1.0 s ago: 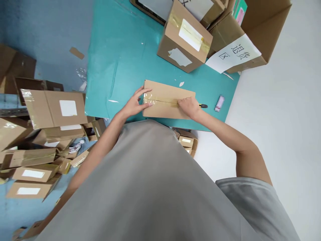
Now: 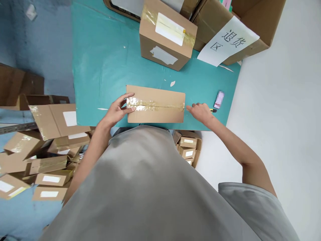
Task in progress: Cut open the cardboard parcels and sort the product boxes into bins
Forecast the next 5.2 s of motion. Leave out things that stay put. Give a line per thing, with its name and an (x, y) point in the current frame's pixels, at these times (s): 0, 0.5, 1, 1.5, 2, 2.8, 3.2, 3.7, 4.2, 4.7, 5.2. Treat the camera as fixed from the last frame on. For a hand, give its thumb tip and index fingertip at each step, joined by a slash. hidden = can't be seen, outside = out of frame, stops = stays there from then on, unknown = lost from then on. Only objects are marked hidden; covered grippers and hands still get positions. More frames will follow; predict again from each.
long taped cardboard parcel: (155, 104) (138, 107) (148, 111) (150, 104) (145, 105) (144, 104) (145, 105) (150, 104) (155, 105) (155, 103) (152, 103)
black and yellow utility knife: (203, 109) (183, 118) (178, 118) (158, 117) (133, 116) (127, 107) (135, 129) (183, 119) (181, 120) (178, 112) (176, 104)
left hand: (138, 108)/(135, 94) (109, 106)/(106, 94) (123, 105)/(118, 86) (123, 88)/(127, 74) (131, 93)/(133, 87) (132, 93)/(133, 86) (130, 93)/(133, 86) (134, 90)/(132, 77) (172, 111)/(173, 101) (176, 112)/(175, 103) (176, 112)/(176, 103)
right hand: (193, 110)/(191, 111) (182, 103)/(178, 109) (172, 102)/(174, 112) unknown

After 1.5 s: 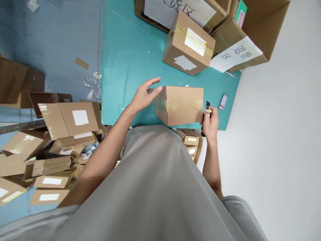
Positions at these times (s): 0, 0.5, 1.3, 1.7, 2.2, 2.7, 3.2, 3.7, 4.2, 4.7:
long taped cardboard parcel: (180, 105) (179, 107) (178, 105) (179, 106) (182, 106) (188, 107) (186, 105) (185, 104) (184, 105) (188, 105)
black and yellow utility knife: (191, 116) (175, 116) (168, 108) (170, 126) (205, 118) (202, 119) (201, 112) (200, 106) (200, 114) (200, 115)
left hand: (161, 91)/(161, 79) (170, 96)/(169, 91) (168, 96)/(169, 91) (168, 96)/(169, 90) (174, 94)/(169, 83) (199, 112)/(199, 103) (201, 113)/(198, 105) (201, 112)/(199, 105) (199, 111)/(198, 106) (199, 110)/(197, 106)

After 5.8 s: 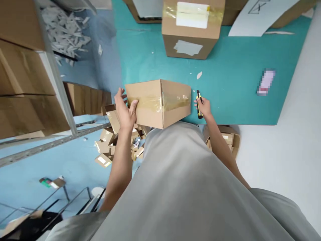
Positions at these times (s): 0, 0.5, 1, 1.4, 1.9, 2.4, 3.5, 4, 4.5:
long taped cardboard parcel: (159, 102) (179, 99) (178, 101) (177, 100) (178, 99) (181, 100) stops
black and yellow utility knife: (199, 104) (215, 106) (190, 106) (170, 106) (176, 105) (186, 102) (182, 100) (193, 100) (233, 98)
left hand: (136, 101)/(121, 87) (148, 96)/(150, 93) (158, 104)/(158, 92) (161, 109)/(162, 96) (161, 108)/(162, 95) (161, 107)/(161, 95) stops
right hand: (196, 96)/(195, 100) (214, 97)/(211, 105) unknown

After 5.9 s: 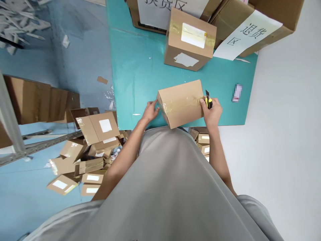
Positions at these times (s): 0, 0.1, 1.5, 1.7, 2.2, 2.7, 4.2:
black and yellow utility knife: (208, 100) (206, 100) (142, 111) (155, 126) (208, 111) (225, 119) (240, 106)
right hand: (202, 98)/(202, 99) (201, 97)/(202, 97) (167, 114)/(168, 108) (171, 128)/(172, 119) (210, 106)/(208, 108) (203, 118)/(199, 116) (202, 107)/(201, 100)

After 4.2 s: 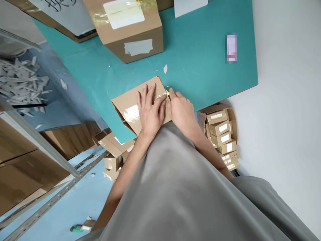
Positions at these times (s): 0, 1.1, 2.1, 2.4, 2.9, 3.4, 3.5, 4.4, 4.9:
long taped cardboard parcel: (142, 107) (131, 110) (159, 99) (164, 101) (146, 102) (145, 103) (148, 104) (150, 98) (153, 100)
black and yellow utility knife: (169, 96) (194, 95) hidden hidden (183, 109) stops
left hand: (168, 102)/(166, 92) (149, 172)/(173, 155) unknown
right hand: (167, 99)/(167, 89) (191, 94)/(192, 91) (189, 82)/(193, 80) (197, 79)/(196, 79) unknown

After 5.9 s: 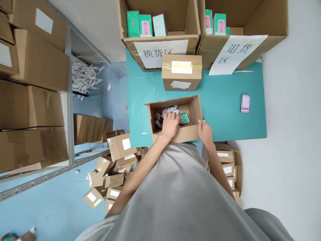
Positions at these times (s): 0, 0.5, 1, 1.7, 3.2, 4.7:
green and pink product box: (180, 119) (179, 118) (175, 110) (171, 114) (191, 121) (203, 117)
left hand: (178, 125)/(179, 115) (174, 125)/(175, 115) (174, 122)/(167, 109) (163, 126)/(162, 124) (182, 136)/(176, 125) (197, 132)/(181, 124)
right hand: (199, 120)/(197, 124) (197, 122)/(196, 124) (184, 113)/(183, 107) (189, 98)/(186, 93) (193, 104)/(196, 98) (199, 103)/(204, 93)

